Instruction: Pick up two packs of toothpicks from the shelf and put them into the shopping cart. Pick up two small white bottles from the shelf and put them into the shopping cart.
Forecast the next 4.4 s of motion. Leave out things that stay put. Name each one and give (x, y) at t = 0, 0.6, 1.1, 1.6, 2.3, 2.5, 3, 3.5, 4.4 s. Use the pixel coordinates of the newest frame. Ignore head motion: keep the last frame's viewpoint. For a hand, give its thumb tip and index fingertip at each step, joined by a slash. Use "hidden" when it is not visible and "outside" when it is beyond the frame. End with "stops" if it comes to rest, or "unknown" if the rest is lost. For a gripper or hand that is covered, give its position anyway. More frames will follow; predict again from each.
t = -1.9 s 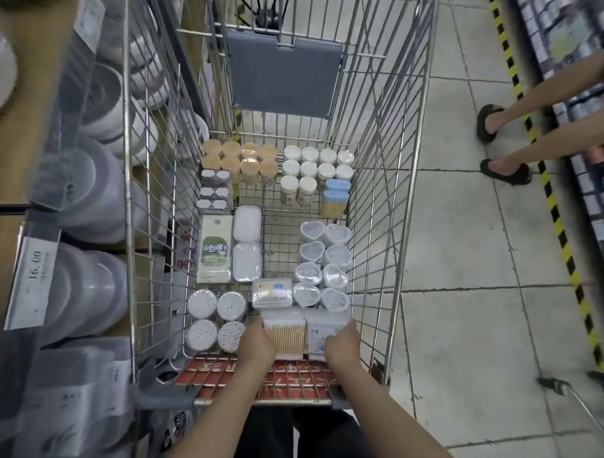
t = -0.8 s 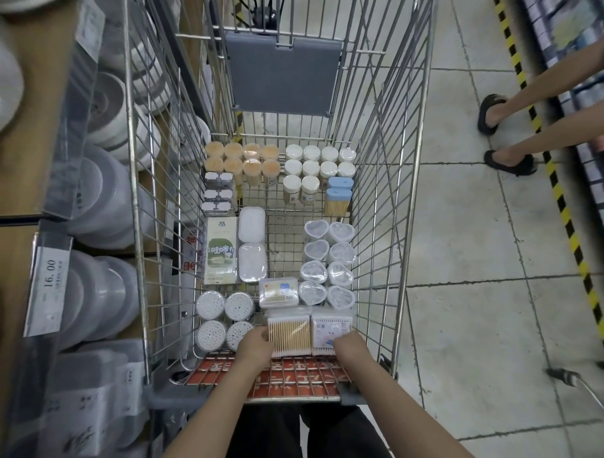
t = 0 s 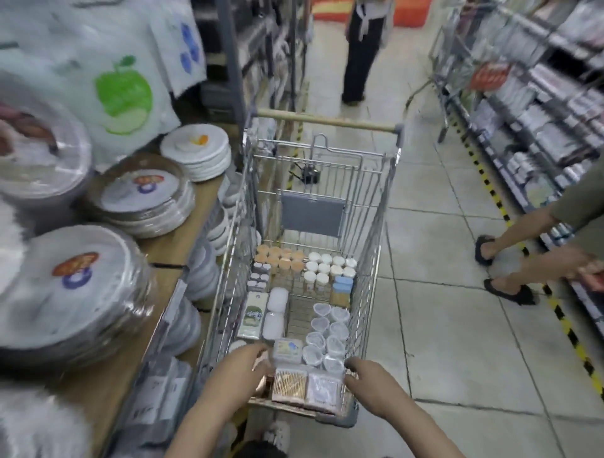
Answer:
left hand: (268, 353)/(270, 338) outside unknown
right hand: (345, 371)/(342, 359) outside unknown

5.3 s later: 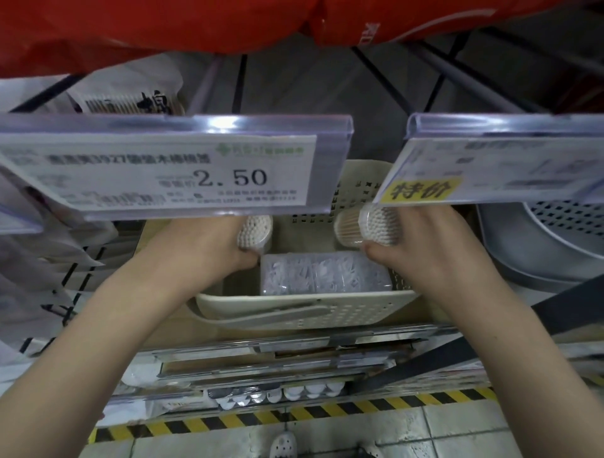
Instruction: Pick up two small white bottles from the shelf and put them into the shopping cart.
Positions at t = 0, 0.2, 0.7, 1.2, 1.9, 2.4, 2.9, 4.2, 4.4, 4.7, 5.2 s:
round tub of cotton swabs: (253, 233) (254, 227) (306, 249) outside outside outside outside outside outside outside outside
round tub of cotton swabs: (368, 226) (374, 217) (415, 244) outside outside outside outside outside outside outside outside
left hand: (260, 249)/(260, 199) (266, 242)/(258, 195) (339, 293)/(313, 178) outside outside outside outside outside outside outside outside
right hand: (362, 238)/(374, 212) (366, 234)/(371, 199) (406, 277)/(441, 209) outside outside outside outside outside outside outside outside

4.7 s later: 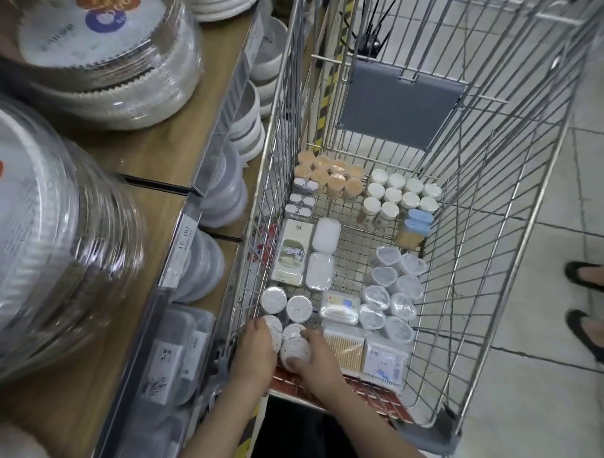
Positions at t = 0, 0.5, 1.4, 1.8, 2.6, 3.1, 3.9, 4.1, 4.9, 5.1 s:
left hand: (268, 342)/(268, 322) (260, 344)/(263, 314) (275, 349)/(274, 322) outside unknown
right hand: (288, 359)/(301, 326) (292, 339)/(303, 321) (363, 371)/(361, 345) outside unknown

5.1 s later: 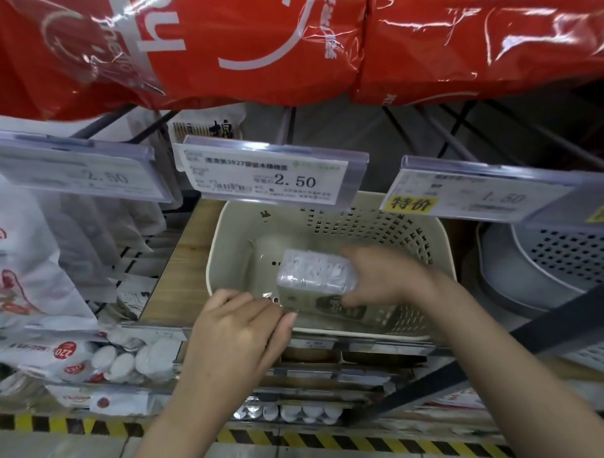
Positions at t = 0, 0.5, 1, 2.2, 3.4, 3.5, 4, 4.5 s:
green-labelled pack of floss picks: (326, 278) (374, 263) (469, 341) outside outside outside outside outside
pale green plastic basket: (328, 266) (320, 259) (310, 252) hidden hidden hidden hidden hidden
left hand: (288, 303)/(275, 326) (287, 290)/(273, 317) (291, 258)/(277, 276) outside outside outside outside outside
right hand: (340, 299)/(335, 261) (396, 312)/(401, 234) (498, 413)/(518, 304) outside outside outside outside outside

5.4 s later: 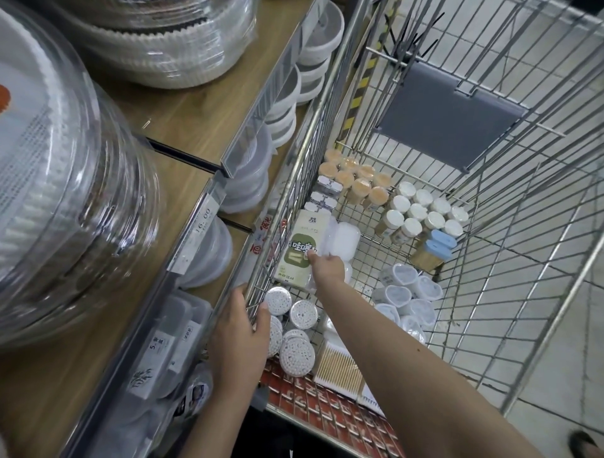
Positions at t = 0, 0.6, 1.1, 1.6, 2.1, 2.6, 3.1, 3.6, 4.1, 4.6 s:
green-labelled pack of floss picks: (305, 247) (307, 248) (323, 245) stops
white-lidded cotton swab box: (346, 272) (346, 272) (346, 272) (346, 272) (346, 272) (346, 272) (339, 268) (343, 271) (380, 253) (362, 334)
white-lidded cotton swab box: (345, 241) (345, 241) (345, 241) (345, 241) (345, 241) (345, 241) (344, 243) (390, 239) (440, 234) (552, 338)
left hand: (263, 301)/(250, 289) (263, 300)/(248, 286) (265, 306)/(246, 291) (318, 337)/(315, 305) (336, 327)/(338, 312) (347, 284)/(339, 269) (344, 290)/(328, 263) (351, 293)/(336, 271) (390, 273)/(371, 225) (352, 356)/(337, 277)
right hand: (310, 251)/(316, 259) (314, 264)/(320, 256) (351, 300)/(345, 295) (393, 360)/(388, 353) (375, 341)/(373, 327) (362, 260)/(357, 238) (363, 250)/(345, 217) (385, 255)/(407, 234) (430, 252)/(468, 227) (519, 372)/(584, 326)

